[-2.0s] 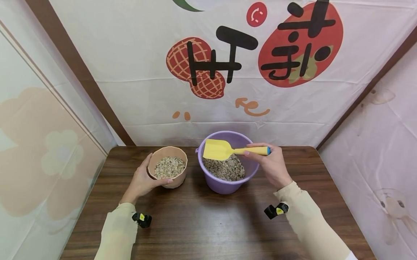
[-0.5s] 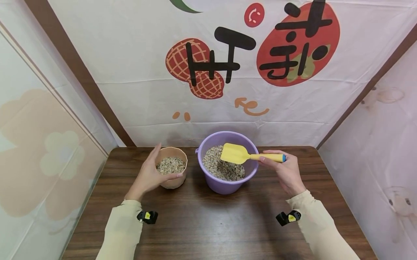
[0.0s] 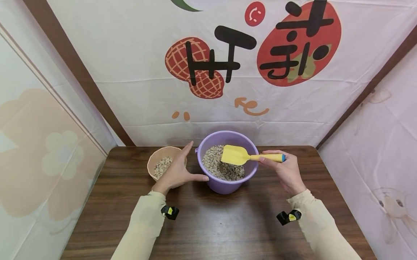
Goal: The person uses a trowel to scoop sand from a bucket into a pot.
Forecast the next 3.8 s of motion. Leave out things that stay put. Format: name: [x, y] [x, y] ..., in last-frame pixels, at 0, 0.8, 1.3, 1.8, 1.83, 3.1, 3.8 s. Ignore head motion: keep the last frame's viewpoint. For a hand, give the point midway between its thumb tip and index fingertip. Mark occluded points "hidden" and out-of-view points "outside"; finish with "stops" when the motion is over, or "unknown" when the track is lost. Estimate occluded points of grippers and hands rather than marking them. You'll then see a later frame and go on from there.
yellow plastic trowel: [249, 157] [248, 157] [247, 157] [244, 159] [244, 159] [237, 159] [231, 158]
left hand: [192, 158] [199, 157] stops
right hand: [252, 155] [249, 154] [246, 153] [240, 155] [240, 155] [234, 156] [232, 156]

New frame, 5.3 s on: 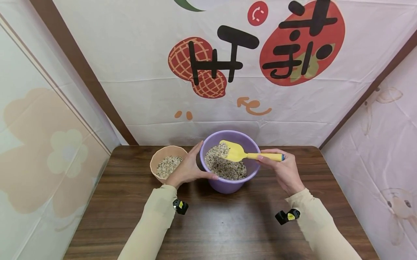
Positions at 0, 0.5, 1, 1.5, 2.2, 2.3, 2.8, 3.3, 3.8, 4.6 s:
yellow plastic trowel: [246, 155] [246, 154] [245, 154] [241, 152] [211, 153] [207, 153] [192, 155] [186, 154] [188, 156] [193, 156]
left hand: [202, 156] [194, 157] [166, 156] [153, 164] stops
right hand: [250, 154] [249, 153] [249, 153] [246, 151] [215, 150] [210, 150] [192, 151] [182, 150] [183, 152] [187, 153]

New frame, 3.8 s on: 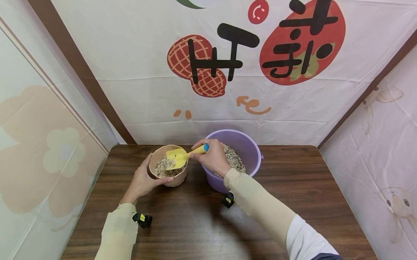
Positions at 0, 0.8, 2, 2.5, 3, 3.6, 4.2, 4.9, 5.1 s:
yellow plastic trowel: [188, 155] [192, 156] [219, 149] [238, 153] [247, 156] stops
right hand: [182, 152] [186, 152] [220, 148] [241, 151] [250, 154] stops

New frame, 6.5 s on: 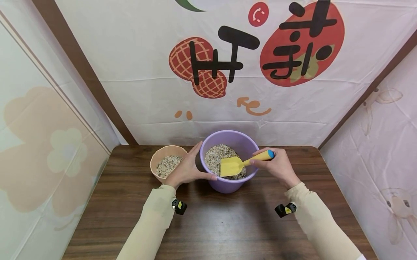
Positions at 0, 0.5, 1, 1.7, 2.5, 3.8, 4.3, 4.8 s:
yellow plastic trowel: [244, 163] [244, 165] [240, 163] [236, 159] [232, 158] [241, 153] stops
right hand: [244, 158] [241, 159] [237, 157] [233, 153] [232, 155] [245, 151] stops

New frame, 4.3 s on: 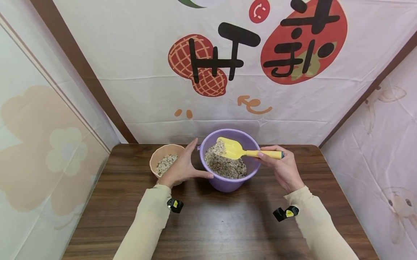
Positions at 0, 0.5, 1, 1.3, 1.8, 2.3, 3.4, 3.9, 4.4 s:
yellow plastic trowel: [244, 152] [243, 152] [224, 149] [209, 148] [191, 148] [187, 148] [193, 147] [199, 143] [215, 142]
left hand: [196, 155] [158, 154] [155, 162] stops
right hand: [251, 151] [249, 151] [230, 147] [213, 145] [193, 144] [185, 143] [187, 144] [201, 139] [219, 139]

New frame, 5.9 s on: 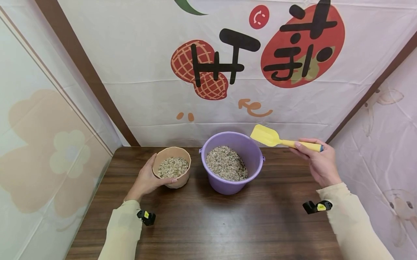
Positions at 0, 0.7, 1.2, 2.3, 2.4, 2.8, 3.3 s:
yellow plastic trowel: [281, 142] [293, 152] [289, 166] [284, 174] stops
right hand: [288, 142] [298, 154] [292, 168] [285, 174] [284, 175] [282, 178] [282, 180]

